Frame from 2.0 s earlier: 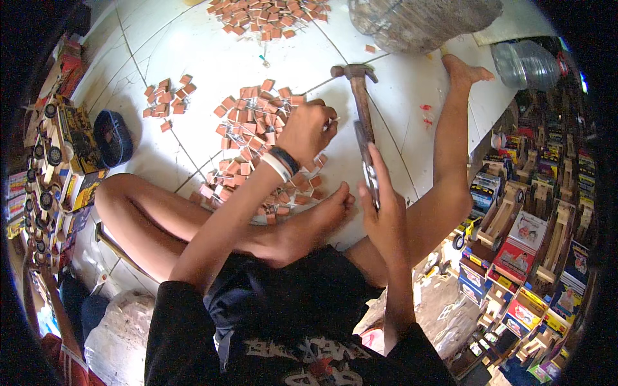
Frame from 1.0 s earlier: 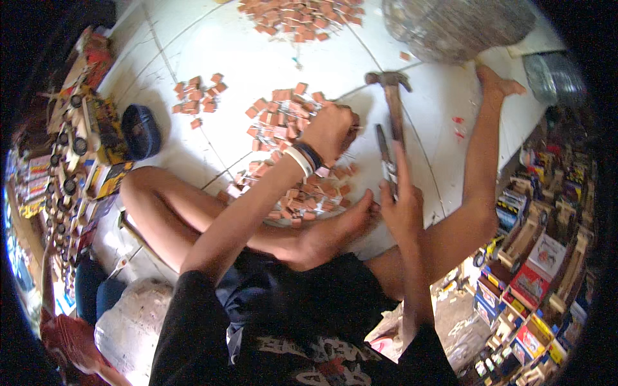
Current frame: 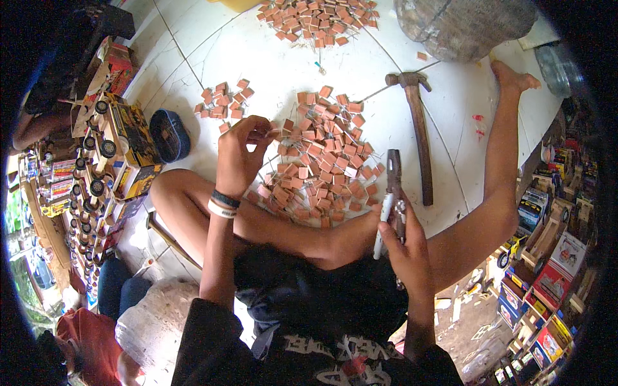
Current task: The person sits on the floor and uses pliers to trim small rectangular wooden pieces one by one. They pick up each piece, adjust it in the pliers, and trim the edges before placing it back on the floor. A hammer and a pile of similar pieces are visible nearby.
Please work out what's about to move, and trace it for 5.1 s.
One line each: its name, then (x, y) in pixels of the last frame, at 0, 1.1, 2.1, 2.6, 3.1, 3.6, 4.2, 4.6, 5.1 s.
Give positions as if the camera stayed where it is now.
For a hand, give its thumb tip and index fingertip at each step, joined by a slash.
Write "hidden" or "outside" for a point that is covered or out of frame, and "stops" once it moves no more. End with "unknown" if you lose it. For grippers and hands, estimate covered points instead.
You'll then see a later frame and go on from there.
pliers with worn white handles: (393, 198) (353, 215) (363, 216) (353, 219) (350, 228) (358, 250) (368, 239) (362, 243) (364, 247)
small orange wooden piece with wire: (273, 133) (314, 176) (293, 168) (303, 179) (303, 184) (316, 196) (322, 195) (334, 207) (333, 212)
left hand: (270, 136)/(268, 126) (312, 181)/(316, 166) (295, 170)/(306, 168) (306, 179)/(318, 179) (309, 184)/(319, 183) (337, 204)/(344, 181) (326, 204)/(330, 194) (340, 215)/(342, 199) (339, 221)/(342, 205)
right hand: (382, 222)/(393, 193) (343, 244)/(359, 203) (348, 239)/(368, 196) (342, 250)/(358, 202) (338, 255)/(357, 209) (346, 282)/(353, 227) (355, 270)/(374, 224) (349, 277)/(367, 225) (348, 282)/(370, 227)

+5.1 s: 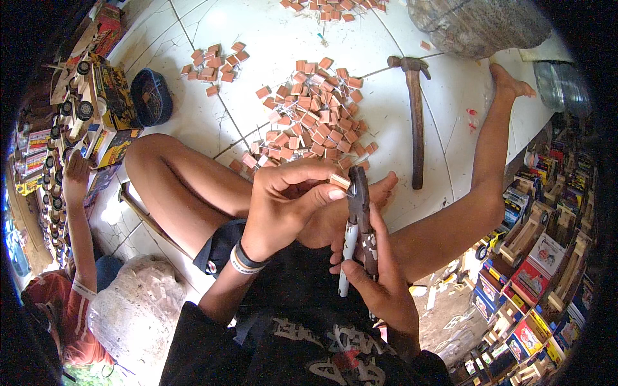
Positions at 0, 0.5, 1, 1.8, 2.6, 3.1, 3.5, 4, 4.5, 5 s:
pliers with worn white handles: (359, 224) (357, 228) (378, 203) (357, 204) (354, 202) (373, 191) (366, 202) (363, 206) stops
small orange wooden piece with wire: (340, 180) (347, 192) (237, 77) stops
small orange wooden piece with wire: hidden hidden hidden (326, 167) (325, 166) (314, 146) (317, 152) (317, 159) (318, 156) (318, 144)
left hand: (338, 193)/(343, 176) (345, 199)/(347, 188) (248, 119)/(245, 112) (320, 177)/(332, 155) (330, 169)/(332, 153) (316, 155)/(313, 153) (319, 156)/(318, 166) (341, 167)/(337, 152) (340, 163)/(335, 180) (316, 142)/(338, 144)
right hand: (343, 260)/(365, 203) (331, 247)/(334, 259) (363, 219)/(366, 207) (346, 228)/(352, 210) (347, 231)/(356, 204) (358, 216)/(377, 183) (357, 224)/(366, 194) (352, 225)/(357, 202) (349, 229)/(356, 206) (348, 230)/(358, 202)

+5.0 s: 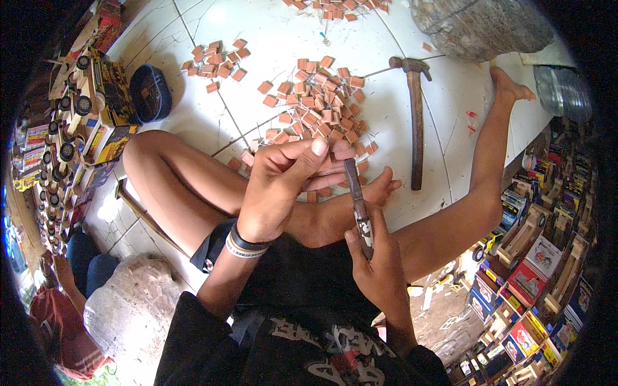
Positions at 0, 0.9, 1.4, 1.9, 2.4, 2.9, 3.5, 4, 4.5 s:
pliers with worn white handles: (359, 207) (355, 230) (367, 215) (360, 218) (356, 221) (357, 221) (374, 199) (373, 199) (350, 208)
small orange wooden piece with wire: (320, 143) (324, 164) (324, 158) (338, 173) (336, 176) (338, 179) (281, 141) (221, 83) (221, 83)
left hand: (318, 141)/(340, 143) (344, 181)/(347, 175) (326, 169)/(330, 161) (339, 182)/(343, 172) (336, 185)/(340, 173) (339, 189)/(343, 176) (274, 147)/(272, 134) (280, 140)/(278, 130) (321, 159)/(312, 147)
right hand: (348, 229)/(358, 202) (342, 262)/(331, 235) (353, 239)/(358, 221) (346, 246)/(342, 232) (342, 245)/(336, 243) (341, 243)/(338, 252) (360, 218)/(374, 194) (358, 216)/(372, 192) (337, 229)/(341, 219)

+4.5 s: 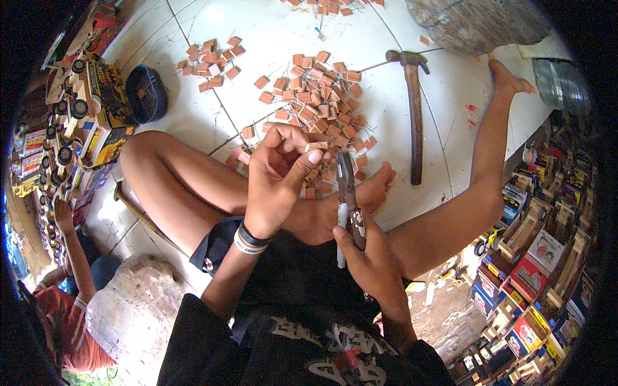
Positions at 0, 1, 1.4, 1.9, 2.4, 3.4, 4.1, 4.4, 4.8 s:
pliers with worn white handles: (349, 205) (352, 201) (344, 212) (342, 202) (358, 196) (353, 200) (348, 225) (351, 218) (351, 215)
small orange wooden piece with wire: (317, 146) (326, 159) (322, 158) (316, 164) (298, 144) (307, 147) (313, 158) (310, 151) (325, 165)
left hand: (318, 155)/(308, 143) (323, 166)/(314, 154) (323, 167)/(323, 149) (315, 166)/(317, 151) (296, 149)/(304, 146) (306, 154)/(314, 157) (336, 169)/(340, 150) (306, 151)/(320, 146) (326, 175)/(331, 161)
right hand: (336, 226)/(341, 216) (337, 226)/(345, 210) (330, 235)/(322, 226) (341, 237)/(351, 201) (351, 220)/(359, 194) (345, 221)/(354, 200) (337, 257)/(323, 238) (342, 250)/(334, 229) (338, 246)/(336, 227)

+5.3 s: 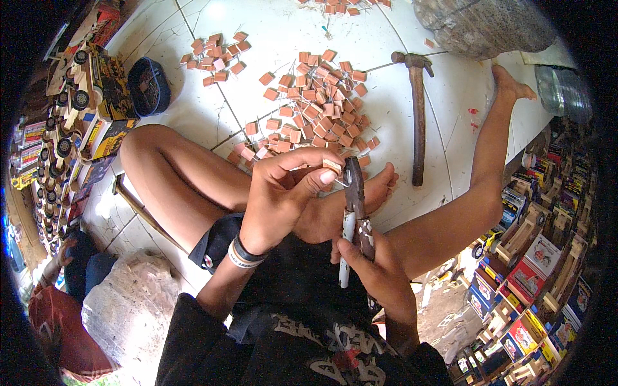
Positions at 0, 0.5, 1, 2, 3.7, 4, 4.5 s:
pliers with worn white handles: (355, 214) (368, 200) (374, 197) (358, 199) (334, 199) stops
small orange wooden piece with wire: (332, 166) (313, 148) (229, 103) stops
small orange wooden piece with wire: hidden hidden hidden (250, 149) (302, 158) (304, 158) (307, 158)
left hand: (332, 176)/(338, 163) (300, 147)/(302, 132) (251, 130)/(248, 120) (265, 153)/(263, 144) (304, 161)/(284, 155) (306, 162)/(287, 157) (309, 164)/(292, 153)
right hand: (338, 240)/(337, 237) (350, 219)/(357, 207) (359, 217)/(364, 196) (344, 223)/(347, 199) (323, 228)/(332, 204) (324, 230)/(330, 207) (323, 230)/(331, 209)

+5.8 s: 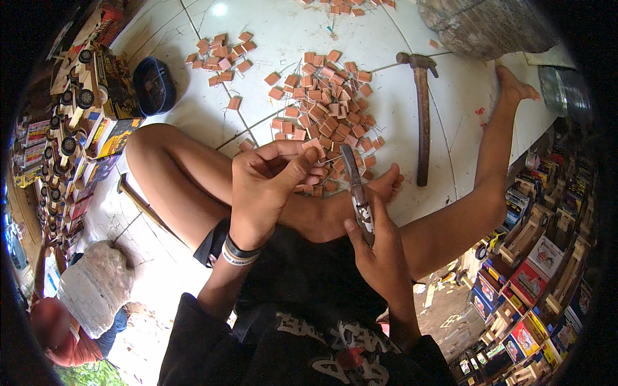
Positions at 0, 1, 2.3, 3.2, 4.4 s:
pliers with worn white handles: (358, 195) (356, 214) (357, 213) (379, 200) (362, 199)
small orange wooden piece with wire: (313, 149) (321, 149) (329, 167) hidden hidden
left hand: (308, 155)/(315, 148) (321, 150)/(329, 138) (339, 185)/(340, 168) (234, 103)/(233, 96) (336, 162)/(343, 146)
right hand: (348, 218)/(360, 191) (346, 249)/(335, 217) (338, 239)/(336, 238) (362, 215)/(363, 199) (349, 218)/(356, 196)

